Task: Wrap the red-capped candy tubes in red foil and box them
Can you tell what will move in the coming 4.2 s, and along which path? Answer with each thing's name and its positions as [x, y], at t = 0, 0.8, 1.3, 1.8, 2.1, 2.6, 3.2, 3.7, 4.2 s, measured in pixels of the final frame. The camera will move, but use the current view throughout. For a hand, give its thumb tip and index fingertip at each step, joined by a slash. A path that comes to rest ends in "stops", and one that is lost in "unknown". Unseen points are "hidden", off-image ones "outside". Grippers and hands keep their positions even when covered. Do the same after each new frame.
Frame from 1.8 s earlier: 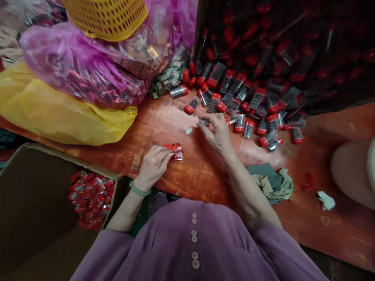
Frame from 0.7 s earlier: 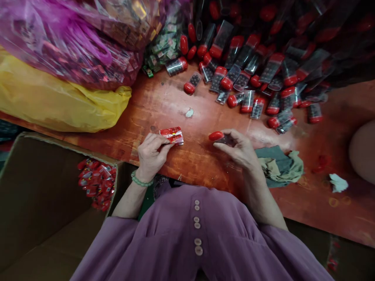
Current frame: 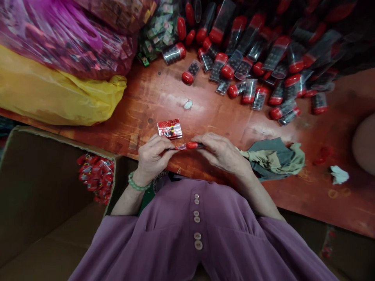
red-capped candy tube: [195, 145] [202, 141] [202, 147] [201, 148] [209, 142] [201, 153] [199, 157] [196, 158] [199, 159]
red foil wrapper: [179, 148] [181, 149] [185, 155] [186, 156] [189, 155] [186, 153] [189, 156] [187, 158] [189, 161]
left hand: [177, 148]/[175, 150] [179, 151]/[176, 153] [186, 157]/[185, 156] [189, 156]/[190, 160] [192, 158]/[188, 157] [192, 158]/[188, 157] [194, 160]/[194, 158] [195, 161]/[194, 160] [196, 161]/[195, 163]
right hand: [197, 148]/[191, 144] [199, 148]/[197, 142] [189, 153]/[200, 146] [190, 154]/[197, 149] [199, 150]/[199, 144] [195, 161]/[191, 157] [199, 165]/[198, 161] [196, 166]/[196, 160] [201, 162]/[196, 160]

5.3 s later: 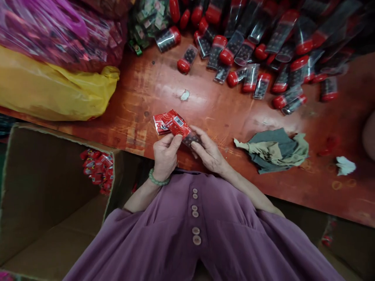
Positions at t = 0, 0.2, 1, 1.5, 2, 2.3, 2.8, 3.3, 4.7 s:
red-capped candy tube: [189, 137] [190, 136] [192, 136] [189, 132] [193, 133] [195, 137] [193, 144] [112, 166] hidden
red foil wrapper: [178, 126] [181, 123] [182, 121] [181, 122] [185, 125] [191, 135] [192, 142] [115, 166] hidden
left hand: [182, 134]/[185, 137] [183, 132]/[186, 134] [191, 130]/[189, 129] [186, 129]/[187, 132] [196, 134]/[192, 132] [202, 143]/[202, 143] [204, 154]/[203, 149] [131, 167]/[124, 158] [166, 132]/[175, 122]
right hand: [191, 143]/[188, 126] [190, 141]/[188, 125] [190, 143]/[188, 125] [193, 137]/[189, 125] [194, 142]/[192, 129] [197, 149]/[197, 136] [194, 162]/[198, 149] [183, 165]/[183, 152] [162, 67]/[161, 59]

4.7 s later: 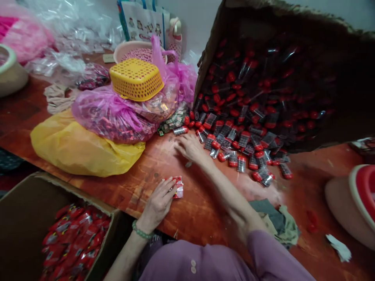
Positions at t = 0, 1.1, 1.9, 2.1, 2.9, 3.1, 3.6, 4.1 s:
red-capped candy tube: hidden [209, 176] [200, 204] [199, 203] [192, 210] [193, 210] [192, 204] [192, 203]
red foil wrapper: hidden [176, 181] [181, 206] [180, 208] [177, 213] [178, 211] [175, 202] [175, 198]
red-capped candy tube: [180, 131] [212, 163] stops
left hand: [171, 194]/[181, 186] [175, 189]/[175, 190] [185, 210]/[182, 207] [183, 209]/[181, 208] [186, 219]/[186, 214] [186, 216]/[186, 217] [178, 198]/[180, 188] [184, 199]/[182, 198]
right hand: [176, 146]/[176, 141] [210, 173]/[208, 163] [205, 207]/[208, 195] [203, 207]/[205, 198] [190, 212]/[191, 206] [190, 211]/[194, 204] [193, 203]/[198, 198] [190, 207]/[191, 196]

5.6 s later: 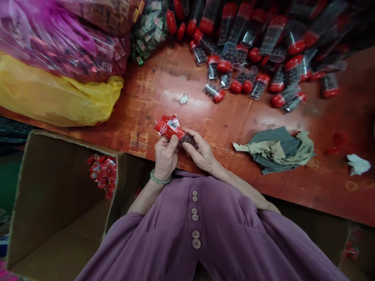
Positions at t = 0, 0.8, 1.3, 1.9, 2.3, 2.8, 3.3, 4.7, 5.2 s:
red foil wrapper: [172, 130] [176, 129] [175, 127] [178, 130] [179, 130] [180, 129] [181, 129] [179, 133] hidden
left hand: [176, 135]/[180, 133] [189, 131]/[191, 130] [183, 133]/[182, 131] [188, 134]/[190, 127] [190, 133]/[189, 129] [187, 137]/[186, 133] [187, 135]/[188, 135] [187, 138]/[192, 132] unknown
right hand: [182, 145]/[179, 131] [184, 145]/[182, 141] [184, 143]/[184, 141] [187, 143]/[186, 145] [185, 144]/[184, 140] [187, 141]/[186, 141] [191, 139]/[187, 141] [185, 146]/[190, 145] [185, 167]/[189, 164]

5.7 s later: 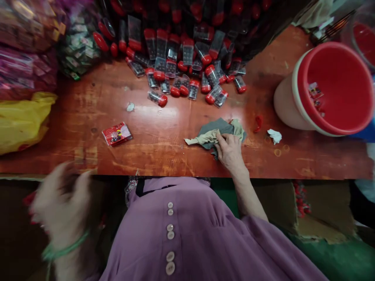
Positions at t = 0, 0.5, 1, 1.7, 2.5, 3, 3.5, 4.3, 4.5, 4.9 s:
red-capped candy tube: [213, 94] [213, 94] [213, 94] [213, 94] [193, 105] [177, 114] [190, 115] [134, 130] [126, 139] [134, 139]
red foil wrapper: hidden hidden hidden hidden hidden [111, 129] [115, 128] [115, 139] [117, 147] [126, 147]
beige rag: [216, 137] [217, 134] [228, 118] [225, 138] stops
grey-green cloth: [217, 130] [217, 131] [224, 139] [221, 133] [225, 130] stops
left hand: [115, 166]/[104, 153] [207, 137]/[202, 139] [215, 112]/[208, 121] [220, 138]/[214, 142] [126, 140]/[123, 129] [123, 138]/[122, 131] [117, 136]/[122, 131] [116, 141]/[116, 139] [123, 148]/[123, 146] [130, 149]/[129, 146]
right hand: [216, 143]/[215, 135] [215, 139]/[213, 134] [235, 118]/[232, 119] [227, 141]/[225, 143] unknown

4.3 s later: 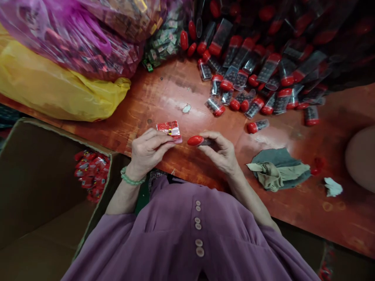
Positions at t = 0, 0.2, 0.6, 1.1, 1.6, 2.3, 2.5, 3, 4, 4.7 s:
red-capped candy tube: [200, 141] [191, 148] [197, 150] [190, 158] [193, 158] [200, 155] [200, 154] [204, 155] [202, 154] [200, 151]
red foil wrapper: [175, 140] [175, 149] [181, 150] [184, 158] [184, 159] [184, 151] [186, 150] [188, 148] [188, 143] [183, 143]
left hand: [175, 143]/[175, 141] [181, 152]/[180, 149] [183, 154]/[183, 151] [188, 159]/[188, 158] [191, 160]/[189, 161] [191, 154]/[192, 156] [194, 152]/[194, 157] [197, 153]/[195, 155] [198, 151]/[194, 152] [200, 146]/[195, 145]
right hand: [199, 147]/[197, 138] [195, 153]/[188, 146] [200, 154]/[191, 148] [196, 161]/[188, 158] [194, 161]/[184, 158] [198, 155]/[192, 150] [200, 153]/[194, 145] [201, 155]/[196, 146] [196, 155]/[195, 144] [194, 154]/[197, 143]

